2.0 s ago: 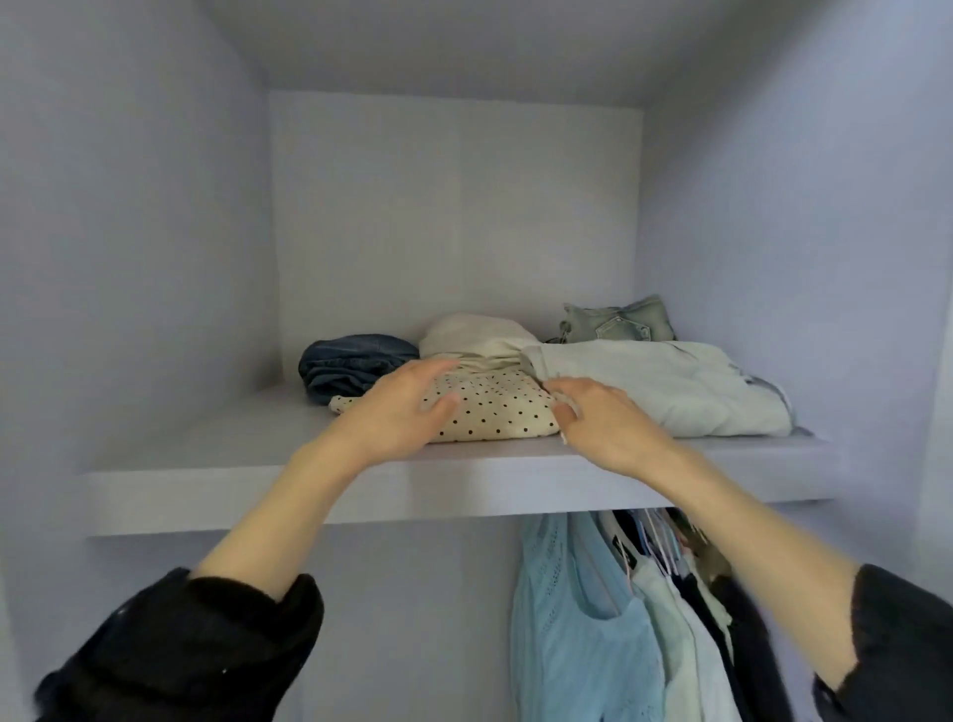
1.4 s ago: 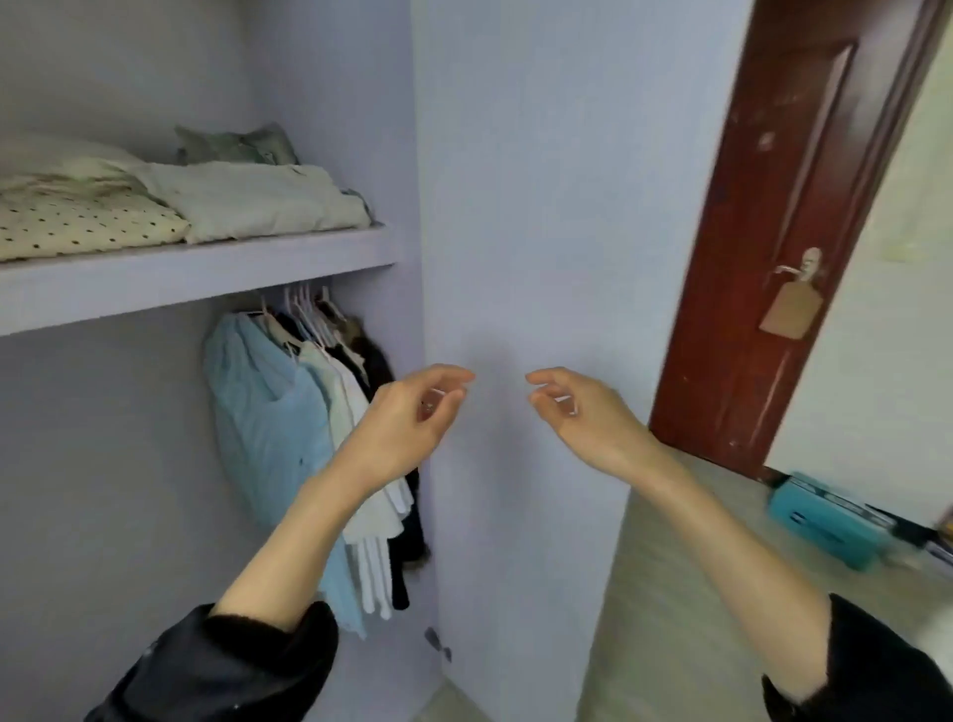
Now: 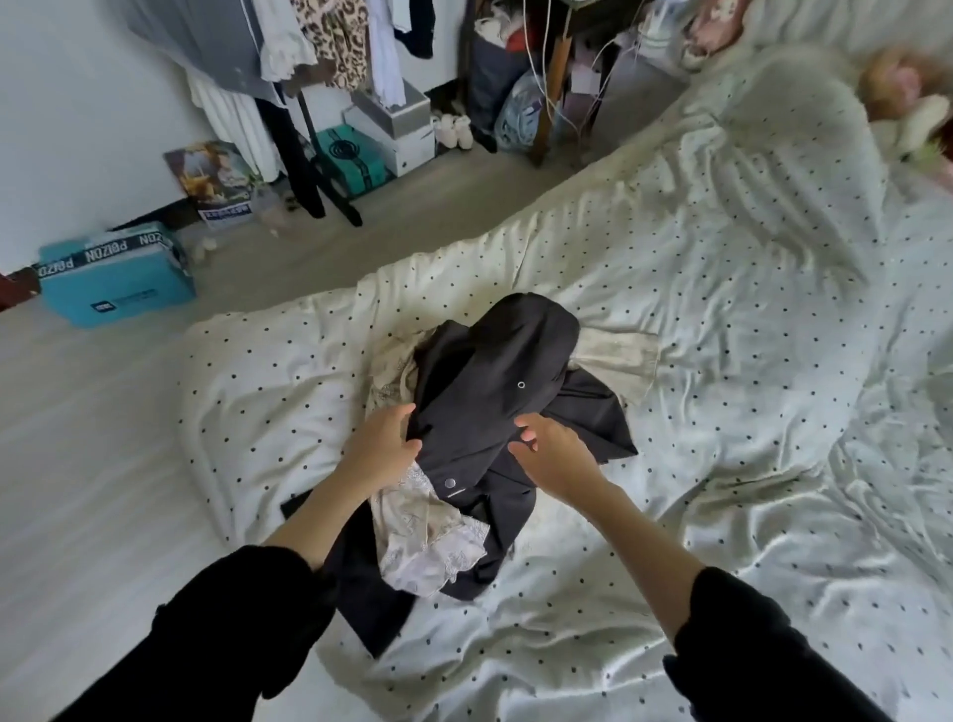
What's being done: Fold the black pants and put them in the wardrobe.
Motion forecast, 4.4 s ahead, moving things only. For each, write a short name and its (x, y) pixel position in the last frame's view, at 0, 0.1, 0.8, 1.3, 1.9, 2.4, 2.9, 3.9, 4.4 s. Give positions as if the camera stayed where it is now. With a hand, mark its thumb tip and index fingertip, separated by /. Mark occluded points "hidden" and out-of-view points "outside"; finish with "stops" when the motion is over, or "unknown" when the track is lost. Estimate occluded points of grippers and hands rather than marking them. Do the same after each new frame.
black pants: (479, 417) (479, 417) (524, 419) (557, 422) (688, 482) outside outside outside outside
left hand: (416, 437)/(407, 398) (432, 432)/(412, 387) (558, 354)/(534, 336) (535, 407)/(538, 352) (817, 413)/(803, 396) outside outside outside outside
right hand: (511, 440)/(515, 417) (497, 428)/(507, 403) (572, 413)/(571, 405) (774, 429)/(749, 432) outside outside outside outside outside

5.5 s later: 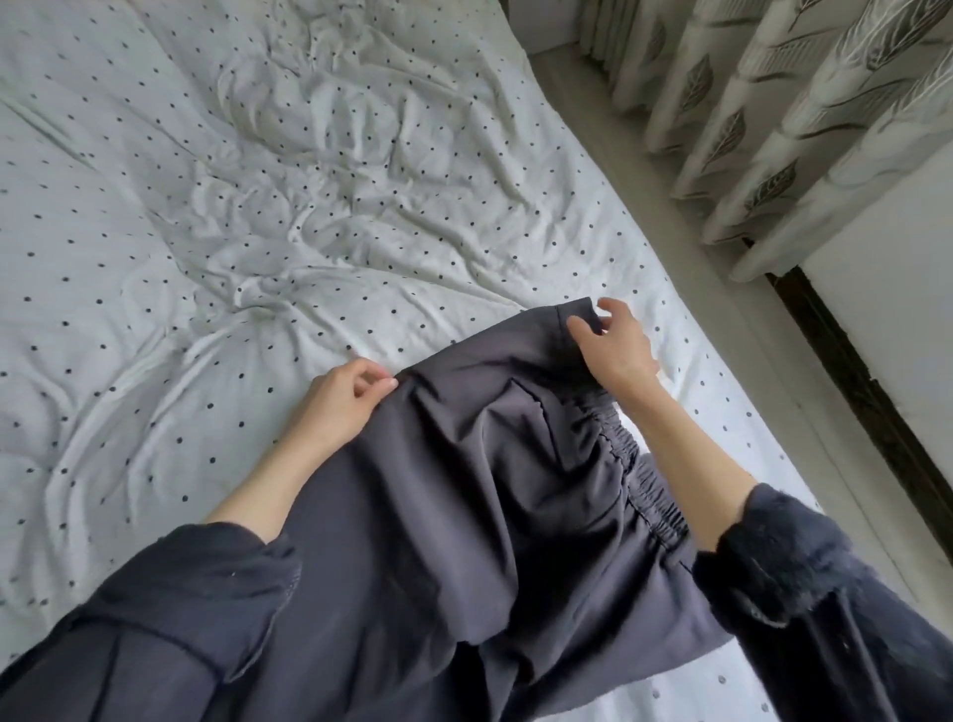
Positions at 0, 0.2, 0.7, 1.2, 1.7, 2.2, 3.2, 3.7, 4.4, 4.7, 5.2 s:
black pants: (454, 551) (418, 577) (368, 610) (321, 552) (250, 556) (252, 536) (253, 539) (298, 538) (342, 646) (353, 641) (292, 650)
left hand: (391, 381)/(387, 382) (342, 446)/(332, 440) (161, 636)/(160, 637) (110, 479)/(107, 488) outside outside outside outside outside outside outside
right hand: (575, 319)/(599, 303) (515, 365)/(540, 328) (250, 529)/(239, 488) (238, 377)/(261, 371) (143, 395)/(152, 400) (53, 483)/(89, 456) (52, 678)/(49, 634) outside/(194, 690) outside outside outside/(74, 721)

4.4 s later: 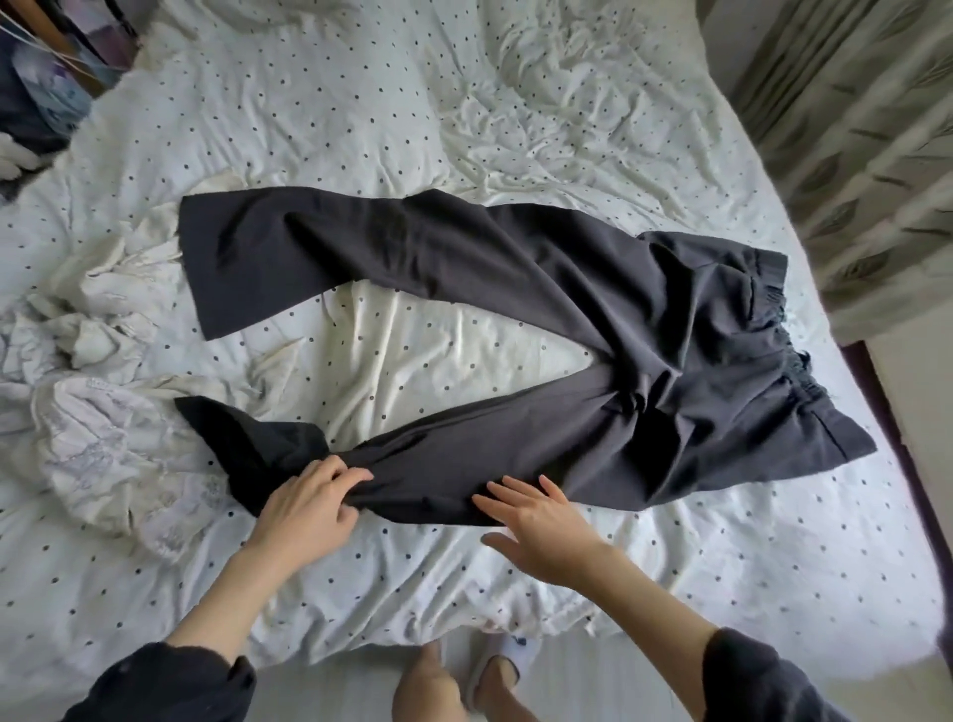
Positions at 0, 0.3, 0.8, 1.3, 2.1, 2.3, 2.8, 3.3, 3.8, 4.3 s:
black pants: (573, 390) (572, 396) (535, 383) (540, 397) (445, 376) (453, 374) (491, 379) (522, 372) (522, 372) (566, 372)
left hand: (347, 496)/(367, 473) (355, 474)/(360, 447) (269, 379)/(264, 386) (222, 420)/(223, 405) (62, 378)/(66, 370) (67, 358)/(60, 360) (201, 458)/(210, 419) (347, 411)/(358, 382) (581, 496)/(595, 476) (611, 496)/(616, 462)
right hand: (483, 524)/(472, 484) (462, 442)/(451, 403) (408, 379)/(413, 358) (360, 423)/(366, 377) (204, 370)/(214, 373) (213, 358)/(225, 360) (315, 469)/(315, 431) (474, 457)/(479, 419) (786, 449)/(782, 466) (852, 504)/(841, 503)

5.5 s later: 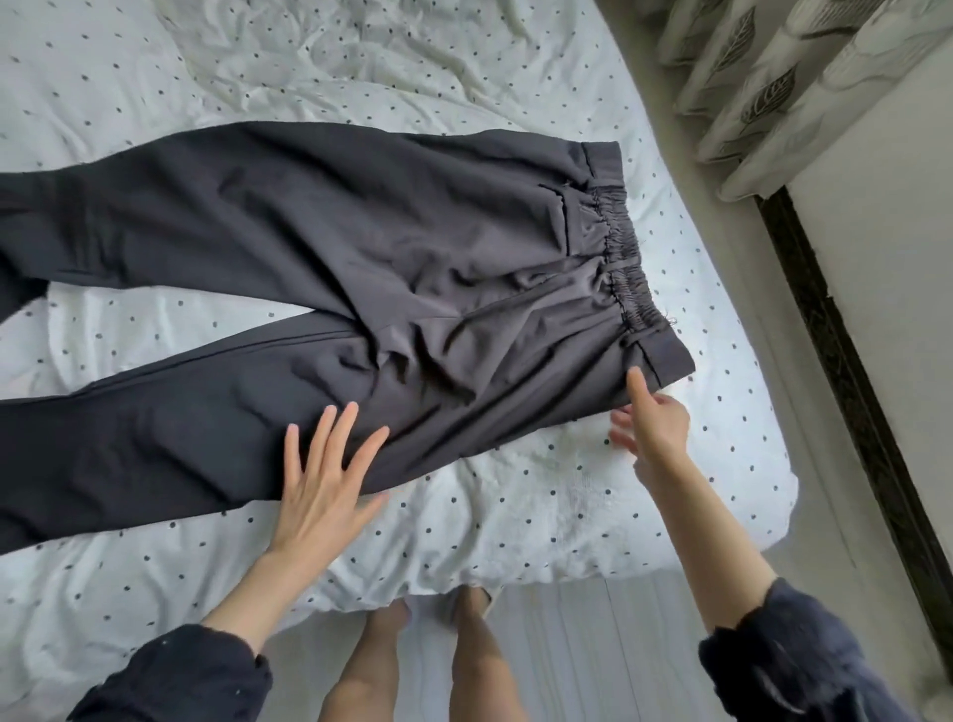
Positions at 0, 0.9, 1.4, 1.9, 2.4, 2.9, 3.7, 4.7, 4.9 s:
black pants: (335, 327) (250, 235) (320, 222) (287, 221) (291, 214) (141, 230) (132, 202) (97, 223) (81, 216)
left hand: (374, 507)/(372, 439) (136, 169)/(140, 169) (225, 148)/(210, 136) (170, 225)/(159, 172) (65, 402)/(10, 358) outside outside outside outside
right hand: (633, 369)/(628, 400) (628, 122)/(627, 151) (485, 160)/(515, 135) (413, 187)/(442, 160) (127, 266)/(115, 222) outside (12, 130)/(33, 132) (12, 328)/outside (6, 293)/outside

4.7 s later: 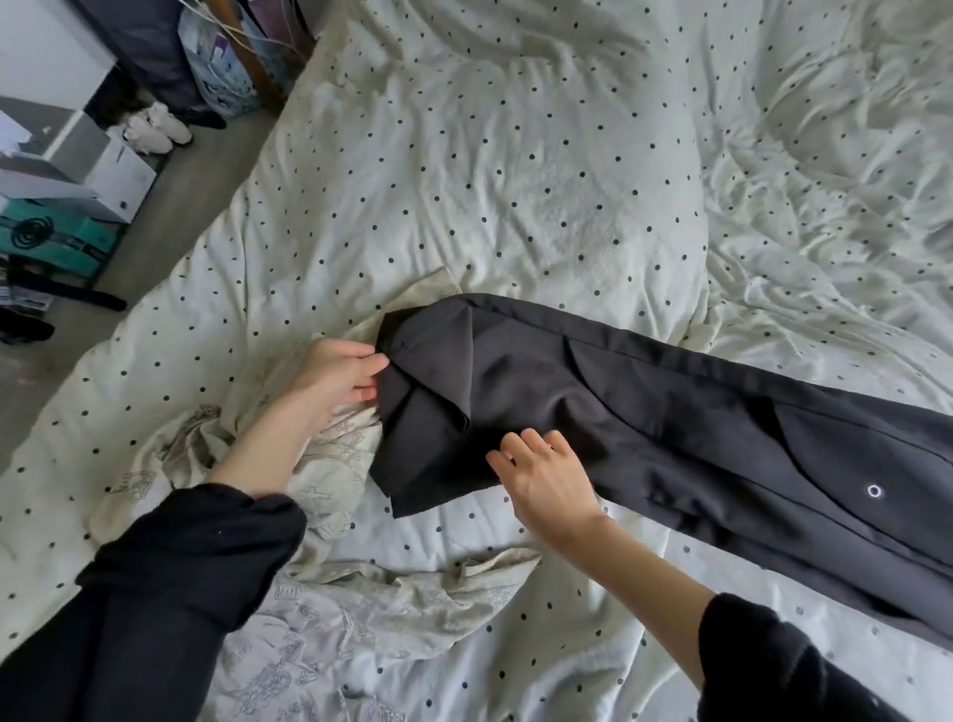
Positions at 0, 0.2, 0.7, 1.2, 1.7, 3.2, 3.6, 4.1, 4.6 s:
black pants: (707, 454) (705, 448) (706, 455) (708, 451) (702, 444) (886, 517) outside outside outside
left hand: (386, 363)/(376, 351) (376, 329)/(372, 318) (406, 306)/(374, 307) (389, 270)/(375, 263) (396, 339)/(398, 340) (572, 380)/(579, 378) (917, 490)/(882, 436) (698, 456)/(678, 450) (743, 453)/(775, 448)
right hand: (542, 506)/(518, 491) (563, 475)/(540, 473) (555, 479)/(542, 470) (549, 467)/(551, 465) (560, 369)/(565, 331) (679, 463)/(660, 420) outside (817, 525)/(810, 464) (814, 538)/(793, 476)

